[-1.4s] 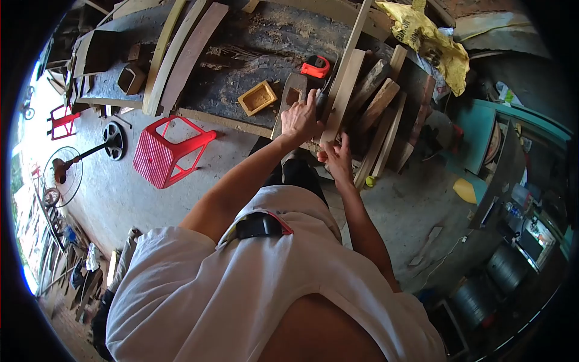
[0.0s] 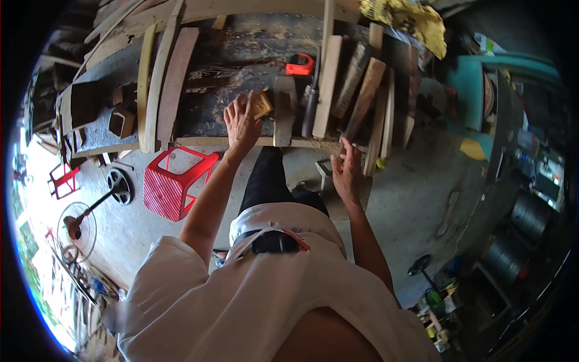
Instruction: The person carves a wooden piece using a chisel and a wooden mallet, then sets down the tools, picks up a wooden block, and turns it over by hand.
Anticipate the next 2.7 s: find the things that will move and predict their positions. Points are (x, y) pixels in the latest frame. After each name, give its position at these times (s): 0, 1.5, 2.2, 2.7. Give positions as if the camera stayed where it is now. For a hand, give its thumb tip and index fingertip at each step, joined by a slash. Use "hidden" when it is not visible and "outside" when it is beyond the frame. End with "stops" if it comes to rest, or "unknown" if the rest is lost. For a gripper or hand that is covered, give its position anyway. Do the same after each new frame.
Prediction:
left hand: (258, 121)/(254, 91) (436, 325)/(448, 321) (422, 327)/(425, 326) (426, 321)/(428, 321)
right hand: (334, 156)/(346, 139) (373, 247)/(378, 241) (404, 298)/(406, 297) (412, 313)/(413, 314)

